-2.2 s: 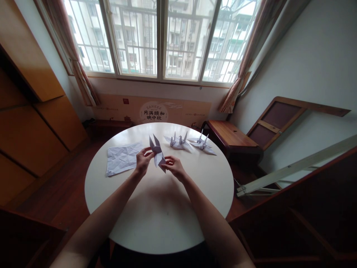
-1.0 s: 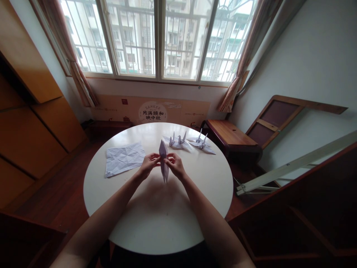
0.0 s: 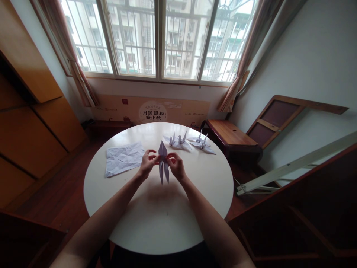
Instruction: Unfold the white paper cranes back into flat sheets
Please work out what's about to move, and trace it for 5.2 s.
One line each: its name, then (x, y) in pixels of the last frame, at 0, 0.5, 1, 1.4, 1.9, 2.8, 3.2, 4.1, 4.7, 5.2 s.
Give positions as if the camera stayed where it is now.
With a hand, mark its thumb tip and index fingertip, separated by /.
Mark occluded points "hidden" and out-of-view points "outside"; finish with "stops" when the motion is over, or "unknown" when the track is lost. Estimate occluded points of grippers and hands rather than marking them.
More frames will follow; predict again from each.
white paper crane: (163, 159) (162, 159) (161, 161) (162, 163) (165, 156) (166, 153) (164, 153) (166, 154) (168, 157) (171, 156)
left hand: (161, 155)/(157, 153) (165, 162)/(162, 154) (165, 168)/(160, 160) (162, 166)/(159, 160) (159, 157)/(156, 149) (165, 159)/(161, 156) (162, 154)/(161, 155) (161, 155)/(158, 156) (158, 158)/(157, 156) (157, 154)/(162, 155)
right hand: (166, 158)/(167, 157) (164, 163)/(163, 155) (165, 165)/(163, 165) (165, 164)/(164, 167) (171, 156)/(170, 153) (168, 158)/(170, 153) (168, 157)/(169, 153) (181, 151)/(180, 150) (178, 153)/(180, 149) (181, 152)/(183, 150)

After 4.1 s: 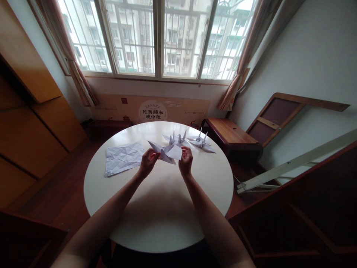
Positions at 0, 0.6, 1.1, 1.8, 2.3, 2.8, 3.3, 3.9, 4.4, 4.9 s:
white paper crane: (166, 153) (168, 156) (171, 155) (172, 161) (174, 162) (174, 158) stops
left hand: (161, 154)/(158, 155) (158, 157)/(157, 155) (157, 153)/(162, 154) (162, 162)/(169, 158) (164, 164)/(167, 157) (163, 161)/(165, 158) (161, 158)/(163, 157) (162, 159)/(164, 155) (160, 156)/(158, 152) (157, 154)/(157, 151)
right hand: (181, 150)/(180, 149) (177, 152)/(180, 148) (181, 151)/(183, 149) (176, 152)/(179, 150) (173, 153)/(179, 150) (177, 152)/(183, 144) (176, 153)/(180, 147) (175, 155)/(177, 154) (179, 152)/(179, 153) (179, 152)/(182, 148)

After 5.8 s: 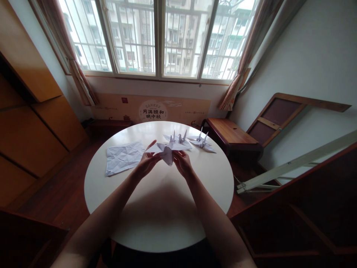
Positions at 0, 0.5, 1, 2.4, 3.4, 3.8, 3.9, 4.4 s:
left hand: (160, 156)/(156, 141) (159, 151)/(154, 141) (159, 153)/(154, 141) (161, 154)/(157, 142) (158, 152)/(152, 139) (154, 150)/(149, 139) (153, 150)/(148, 138) (150, 148)/(151, 140)
right hand: (173, 152)/(173, 151) (171, 153)/(170, 152) (171, 154)/(170, 151) (175, 152)/(176, 154) (178, 151)/(178, 150) (180, 150)/(179, 150) (180, 150)/(179, 150) (183, 149)/(184, 150)

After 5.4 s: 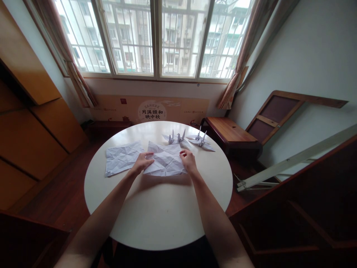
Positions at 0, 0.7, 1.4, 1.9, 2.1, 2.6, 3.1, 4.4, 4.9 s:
white paper crane: (165, 160) (131, 154) (126, 156) stops
white paper crane: (201, 143) (201, 143) (201, 143) (201, 143) (201, 142) (193, 139) (162, 155) (161, 151) (160, 152)
left hand: (156, 160)/(155, 153) (119, 151)/(118, 143) (146, 154)/(147, 152) (151, 153)/(153, 156) (150, 153)/(152, 157) (157, 156)/(155, 148) (162, 162)/(163, 152) (159, 156)/(159, 156) (160, 159)/(157, 157)
right hand: (180, 155)/(180, 154) (173, 156)/(172, 154) (179, 154)/(178, 151) (194, 144)/(199, 138) (193, 146)/(198, 140) (194, 142)/(193, 137) (171, 152)/(168, 151) (166, 153)/(169, 151) (165, 154)/(167, 154)

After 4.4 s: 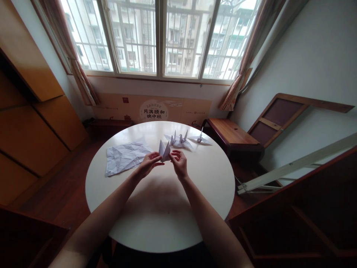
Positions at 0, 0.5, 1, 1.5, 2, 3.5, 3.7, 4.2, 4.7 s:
white paper crane: (165, 152) (163, 152) (162, 154) (163, 152) (164, 152) (159, 157) (159, 155) (160, 153) (156, 151)
left hand: (162, 157)/(161, 157) (162, 160)/(159, 157) (163, 160)/(163, 157) (164, 162)/(163, 157) (163, 158)/(158, 151) (157, 150)/(153, 151) (157, 151)/(154, 152) (160, 154)/(156, 146) (154, 149)/(152, 149)
right hand: (169, 154)/(172, 152) (167, 155)/(170, 154) (166, 156)/(167, 156) (164, 158)/(167, 156) (165, 158)/(170, 152) (160, 165)/(162, 160) (162, 161)/(167, 151) (165, 157)/(165, 158) (161, 165)/(162, 158)

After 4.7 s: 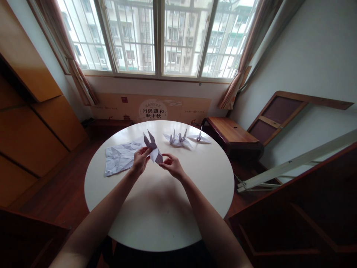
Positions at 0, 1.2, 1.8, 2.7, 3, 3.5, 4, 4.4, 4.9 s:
white paper crane: (155, 150) (161, 157) (161, 157) (165, 157) (165, 153) (164, 153) (162, 155) (162, 153) (165, 153)
left hand: (153, 148)/(151, 148) (161, 156)/(161, 160) (160, 154)/(154, 149) (163, 165)/(163, 154) (161, 160)/(165, 152) (163, 161)/(163, 153) (160, 159)/(158, 153) (158, 153)/(156, 153) (162, 157)/(161, 158)
right hand: (159, 164)/(161, 157) (161, 159)/(162, 163) (165, 156)/(167, 153) (167, 155)/(168, 155) (163, 160)/(166, 152) (167, 156)/(165, 152) (168, 157)/(168, 153) (169, 156)/(166, 155) (168, 155)/(170, 154)

